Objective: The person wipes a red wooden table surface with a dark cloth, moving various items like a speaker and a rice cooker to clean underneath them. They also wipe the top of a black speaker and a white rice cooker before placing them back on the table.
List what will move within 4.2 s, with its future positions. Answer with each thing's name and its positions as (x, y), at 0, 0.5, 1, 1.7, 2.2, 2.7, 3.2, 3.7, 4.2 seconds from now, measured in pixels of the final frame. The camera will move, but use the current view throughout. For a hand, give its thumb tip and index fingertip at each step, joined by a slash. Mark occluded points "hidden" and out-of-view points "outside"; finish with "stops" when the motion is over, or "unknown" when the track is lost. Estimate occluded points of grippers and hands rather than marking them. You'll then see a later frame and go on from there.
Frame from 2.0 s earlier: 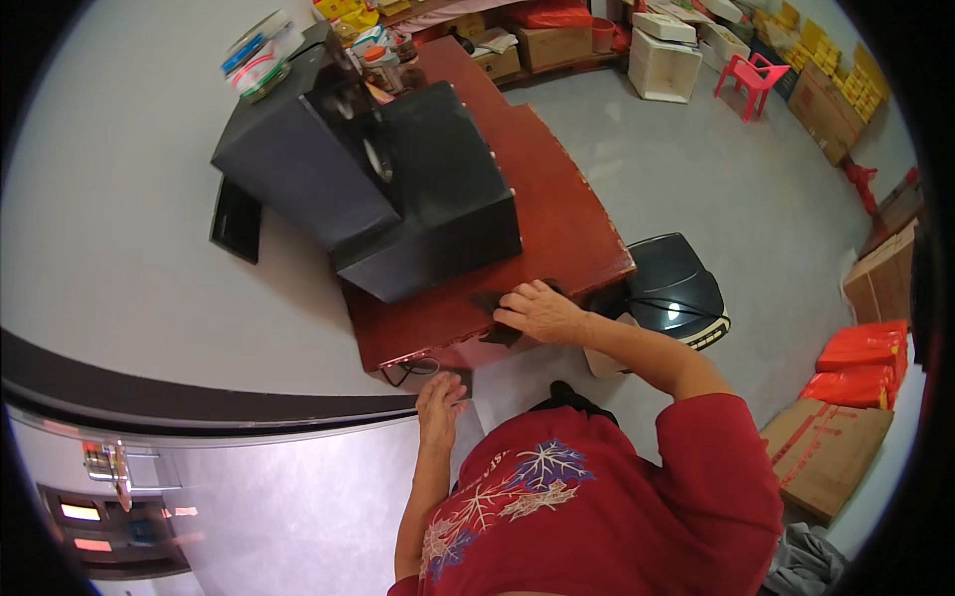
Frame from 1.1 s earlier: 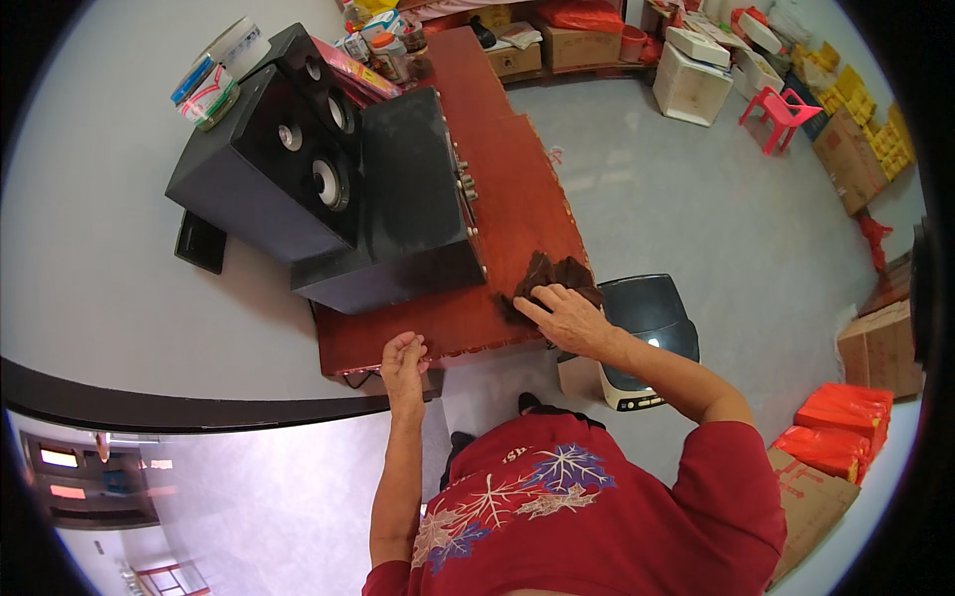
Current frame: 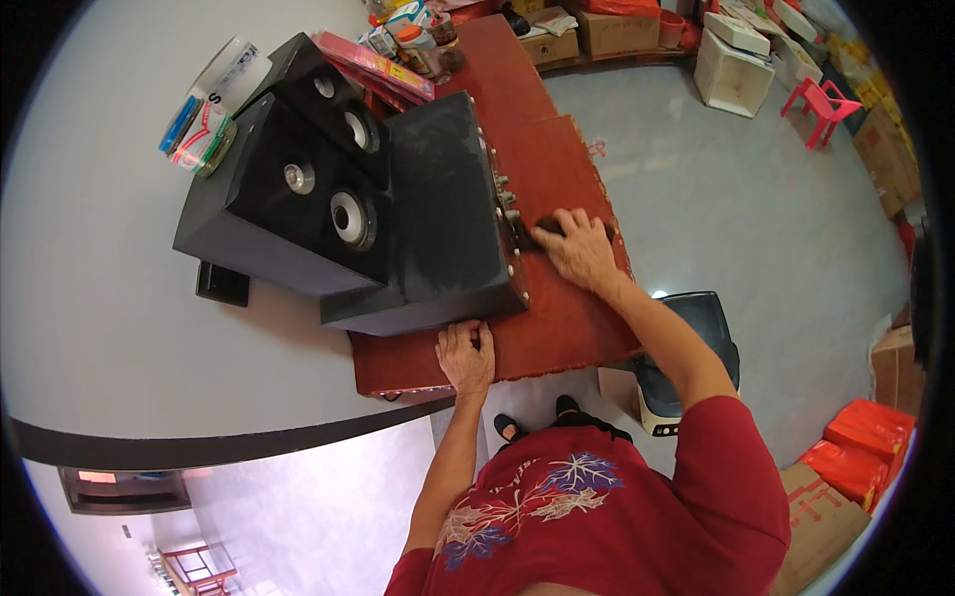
dark brown cloth: (555, 231) (548, 328) (445, 217) (444, 126) (439, 263) (457, 228) (456, 275) (353, 307) (421, 287)
left hand: (483, 324)/(477, 327) (410, 347)/(384, 342) (356, 296)/(337, 283) (358, 299)/(343, 284) (357, 291)/(341, 275) (361, 287)/(348, 270) (367, 287)/(351, 268) (325, 295)/(354, 268) (318, 295)/(345, 264)
right hand: (554, 247)/(538, 233) (562, 324)/(553, 311) (460, 224)/(445, 209) (440, 148)/(416, 139) (446, 286)/(419, 258) (453, 239)/(434, 220) (452, 280)/(435, 264) (361, 312)/(357, 297) (419, 299)/(405, 281)

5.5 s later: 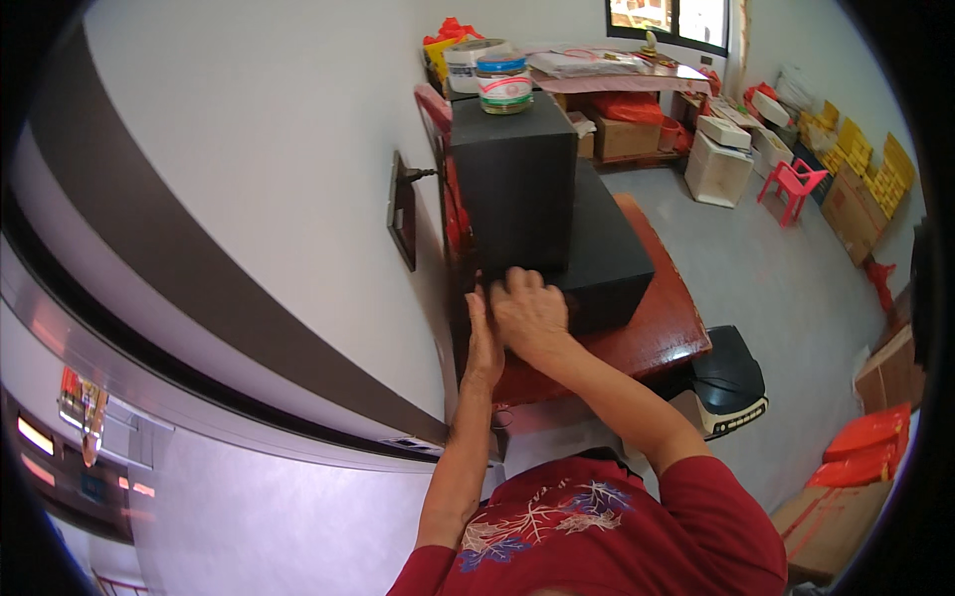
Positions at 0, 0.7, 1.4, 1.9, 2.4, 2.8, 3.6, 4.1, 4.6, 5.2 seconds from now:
dark brown cloth: (500, 289) (639, 257) (522, 326) (633, 315) (510, 296) (577, 311) (528, 333) (493, 324) (493, 352) (498, 350)
left hand: (466, 296)/(490, 277) (488, 292)/(480, 272) (479, 295)/(475, 275) (489, 297)/(473, 277) (465, 296)/(482, 276) unknown
right hand: (501, 304)/(506, 294) (635, 287)/(642, 256) (544, 324)/(536, 307) (622, 320)/(641, 299) (508, 327)/(508, 311) (573, 331)/(586, 309) (539, 331)/(556, 322) (511, 307)/(513, 309) (500, 368)/(502, 338) (646, 267)/(638, 254)

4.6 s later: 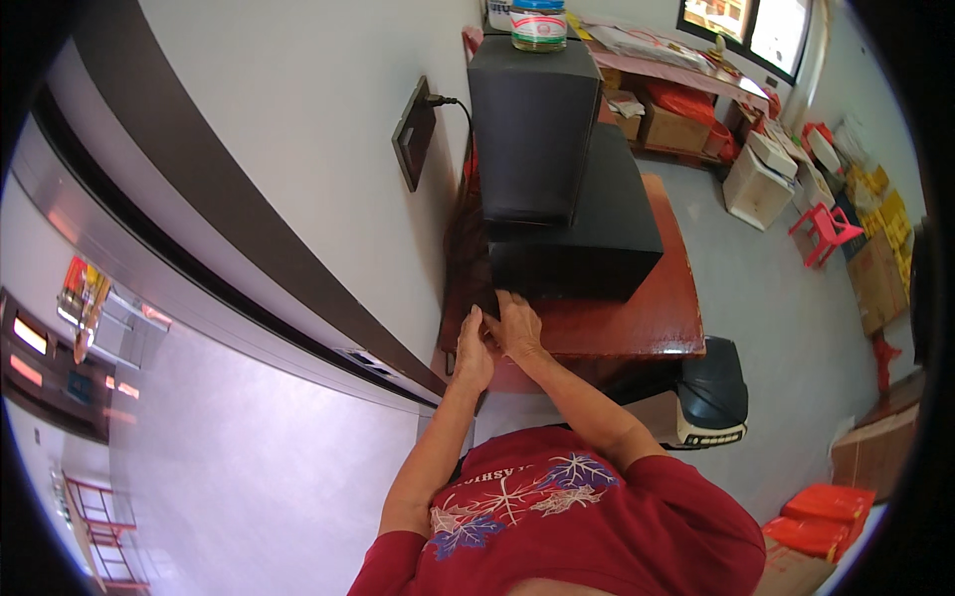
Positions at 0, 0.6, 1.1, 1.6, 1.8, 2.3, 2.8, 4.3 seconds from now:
dark brown cloth: (485, 298) (491, 298) (549, 293) (483, 295) (531, 297) (570, 288) (485, 290) (508, 177)
left hand: (475, 308)/(484, 307) (511, 292)/(485, 294) (568, 294)/(539, 294) (505, 293)/(477, 294) (547, 291)/(524, 300) (581, 274)/(561, 280) (508, 287)/(486, 293) (523, 201)/(504, 175)
right hand: (488, 315)/(497, 286) (657, 248)/(651, 230) (631, 235)/(622, 224) (623, 243)/(618, 228) stops

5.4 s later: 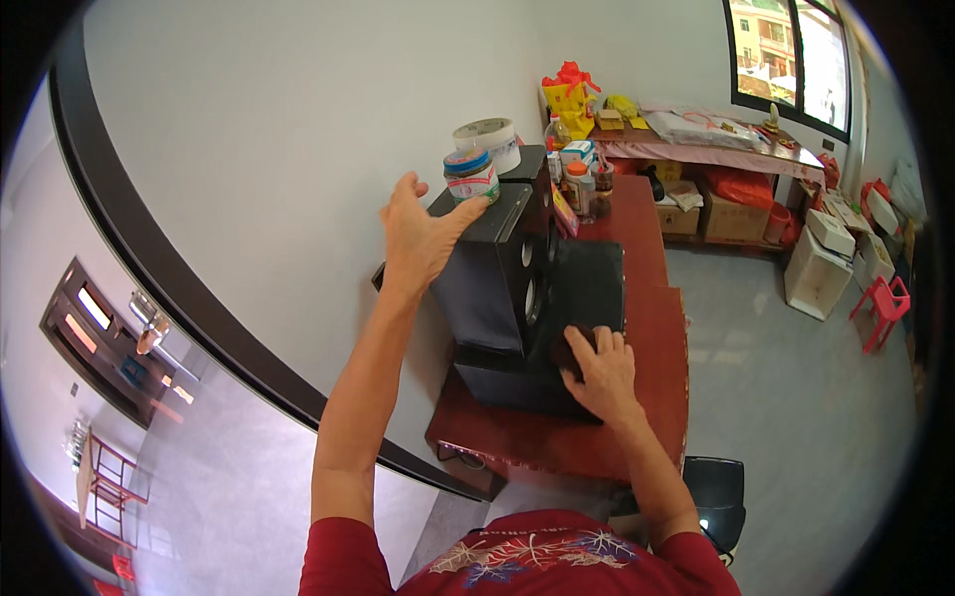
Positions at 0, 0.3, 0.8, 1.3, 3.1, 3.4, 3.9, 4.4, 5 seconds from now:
dark brown cloth: (573, 355) (560, 381) (651, 374) (566, 403) (453, 535) (442, 517) (462, 518) (460, 534) (432, 489)
glass jar with blue lid: (472, 177) (471, 176) (498, 358) (543, 438) (404, 487) (416, 476) (405, 495) (365, 487) (394, 459)
left hand: (480, 204)/(413, 179) (501, 182)/(457, 168) (534, 361)/(482, 310) (563, 450)/(534, 398) (386, 496)/(424, 451) (386, 477)/(441, 439) (398, 508)/(425, 463) (342, 493)/(387, 458) (383, 466)/(408, 440)
right hand: (574, 368)/(573, 331) (559, 398)/(554, 363) (618, 406)/(654, 347) (557, 410)/(569, 380) (456, 545)/(444, 521) (451, 529)/(426, 512) (464, 537)/(445, 512) (470, 554)/(447, 530) (439, 502)/(420, 474)

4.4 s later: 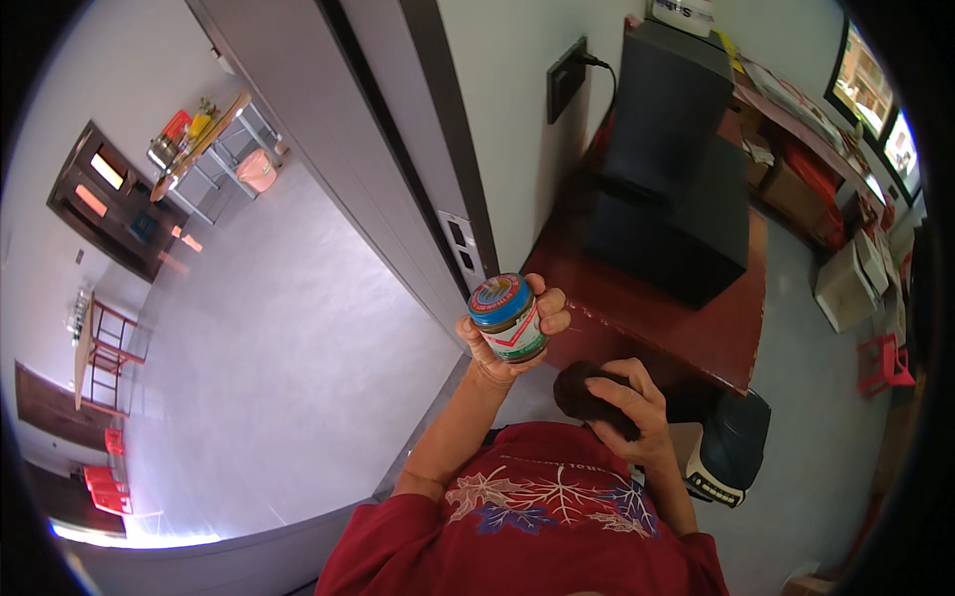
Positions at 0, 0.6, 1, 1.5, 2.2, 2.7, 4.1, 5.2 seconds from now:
dark brown cloth: (592, 395) (586, 330) (630, 346) (607, 312) (590, 341) (568, 347) (590, 360) (585, 388)
glass jar with blue lid: (507, 317) (535, 286) (545, 288) (530, 314) (515, 342) (513, 347) (551, 326) (551, 383)
left hand: (457, 327)/(536, 282) (520, 293)/(546, 267) (578, 321)/(546, 257) (563, 342)/(535, 282) (541, 354)/(523, 315) (550, 382)/(529, 318) (533, 318)/(561, 304) (551, 424)/(570, 329)
right hand: (590, 424)/(588, 387) (581, 350)/(586, 305) (626, 364)/(635, 322) (607, 334)/(607, 290) (586, 365)/(577, 320) (569, 356)/(575, 313) (572, 380)/(588, 343) (582, 412)/(580, 378)

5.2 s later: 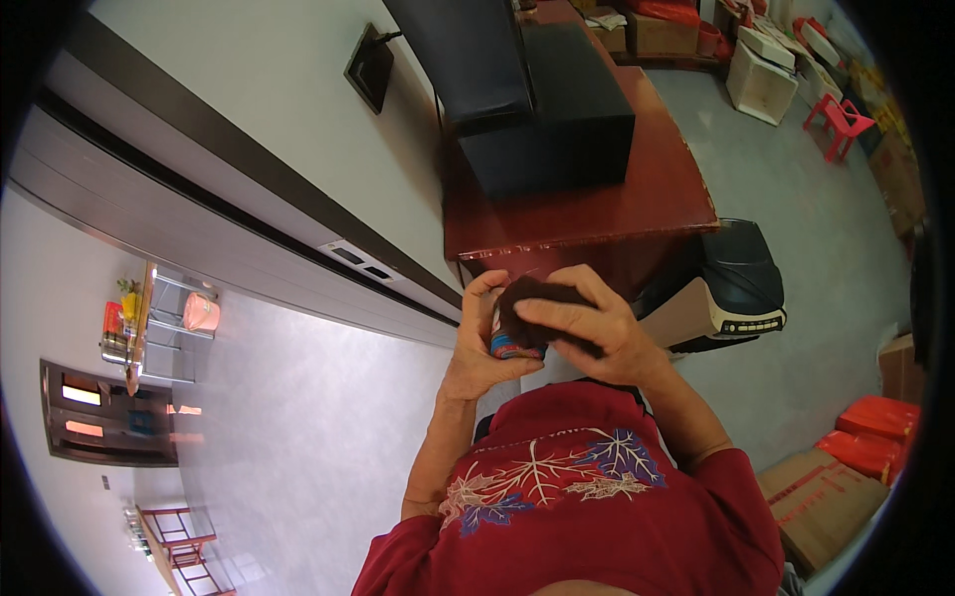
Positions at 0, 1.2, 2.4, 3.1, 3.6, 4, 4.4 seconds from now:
dark brown cloth: (543, 314) (582, 238) (688, 167) (675, 186) (657, 182) (671, 176) (584, 160)
glass jar with blue lid: (510, 331) (532, 262) (586, 87) (577, 55) stops
roll of white printed tape: outside outside outside outside outside outside (569, 143)
left hand: (540, 366)/(502, 272) (522, 245)/(531, 226) (610, 89)/(568, 71) outside outside outside (568, 175)/(562, 163)
right hand: (559, 339)/(527, 309) (587, 268)/(568, 223) (691, 174)/(686, 150) (675, 185)/(673, 165) (649, 202)/(656, 167) (666, 182)/(674, 161) (579, 191)/(592, 141)

